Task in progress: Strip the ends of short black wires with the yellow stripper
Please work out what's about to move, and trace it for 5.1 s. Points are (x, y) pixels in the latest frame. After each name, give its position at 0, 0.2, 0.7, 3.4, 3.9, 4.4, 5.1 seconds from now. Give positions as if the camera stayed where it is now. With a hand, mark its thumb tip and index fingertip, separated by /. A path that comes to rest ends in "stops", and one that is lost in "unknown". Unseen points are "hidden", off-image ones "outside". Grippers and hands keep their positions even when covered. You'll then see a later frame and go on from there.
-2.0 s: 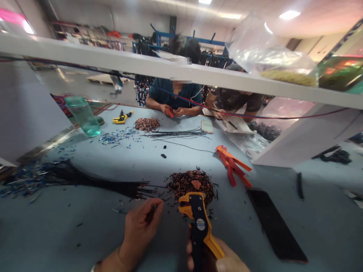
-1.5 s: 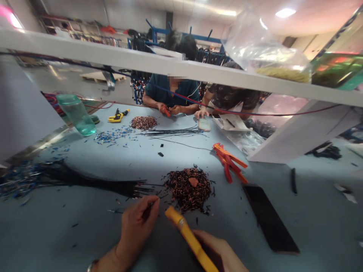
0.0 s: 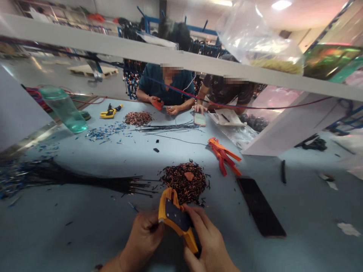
yellow and black wire stripper: (177, 220) (178, 220) (179, 216) hidden hidden (191, 222) (192, 222)
short black wire: (153, 226) (153, 226) (154, 223) (151, 211) (152, 213) (152, 215) (152, 216)
left hand: (169, 215)/(171, 231) (170, 216)/(174, 230) (170, 215)/(171, 230) (161, 204)/(166, 209) (163, 205)/(170, 209) (165, 207)/(171, 210) (165, 208)/(170, 214)

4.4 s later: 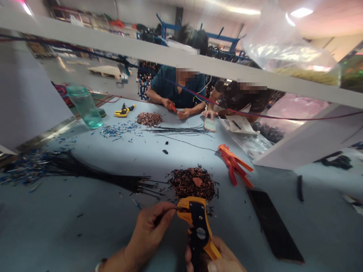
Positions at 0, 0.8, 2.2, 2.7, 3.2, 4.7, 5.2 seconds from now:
yellow and black wire stripper: (200, 230) (200, 230) (226, 213) (169, 253) (202, 226) (185, 232) (185, 226)
left hand: (173, 210)/(179, 214) (173, 211)/(178, 218) (170, 207)/(174, 211) (169, 206)/(173, 207) (170, 204)/(172, 211) (190, 233)/(194, 234) (191, 228)/(188, 234)
right hand: outside/(190, 242) (206, 269)/(193, 241) (229, 237)/(215, 226) (190, 254)/(179, 238) (212, 257)/(194, 237) (199, 251)/(194, 218) (200, 245)/(193, 220)

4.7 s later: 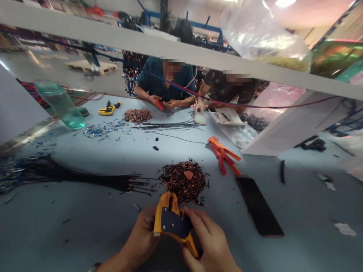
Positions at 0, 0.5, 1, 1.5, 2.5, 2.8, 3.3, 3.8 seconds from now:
yellow and black wire stripper: (176, 225) (176, 219) (208, 207) (212, 201) (179, 242) (182, 243) (186, 245) (183, 243)
short black wire: hidden hidden (150, 211) (147, 209) (141, 211) (147, 214) (148, 213) (183, 228)
left hand: (178, 226)/(183, 226) (180, 220)/(179, 226) (162, 201)/(165, 202) (157, 198)/(161, 199) (168, 227)/(177, 222) (177, 238)/(182, 238) (176, 235)/(182, 233) (173, 230)/(180, 224)
right hand: (190, 240)/(183, 210) (191, 235)/(184, 213) (207, 236)/(194, 212) (216, 222)/(199, 203) (181, 250)/(179, 230) (187, 240)/(184, 239) (196, 233)/(195, 240) (195, 232)/(192, 234)

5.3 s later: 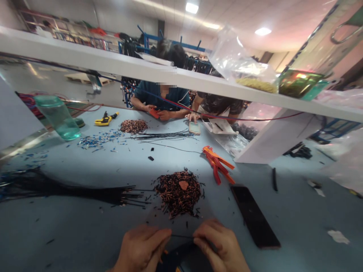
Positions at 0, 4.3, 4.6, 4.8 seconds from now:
yellow and black wire stripper: (178, 261) hidden (186, 233) (186, 235)
short black wire: (179, 236) (142, 225) stops
left hand: (164, 236)/(173, 236) (154, 216)/(162, 216) (155, 216)/(162, 218) (156, 218)/(164, 220)

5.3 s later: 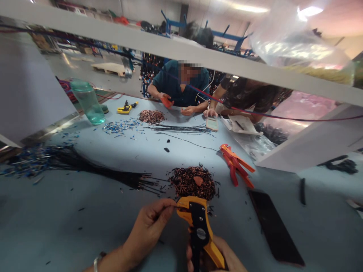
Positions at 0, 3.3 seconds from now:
short black wire: (159, 213) (152, 216)
right hand: outside/(190, 240) (199, 245)/(197, 250)

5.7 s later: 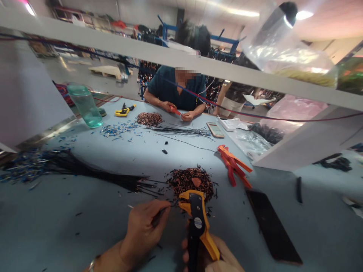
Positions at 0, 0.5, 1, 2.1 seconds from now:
left hand: (167, 207)/(171, 209) (167, 207)/(170, 211) (169, 213)/(175, 216) (176, 214)/(180, 219)

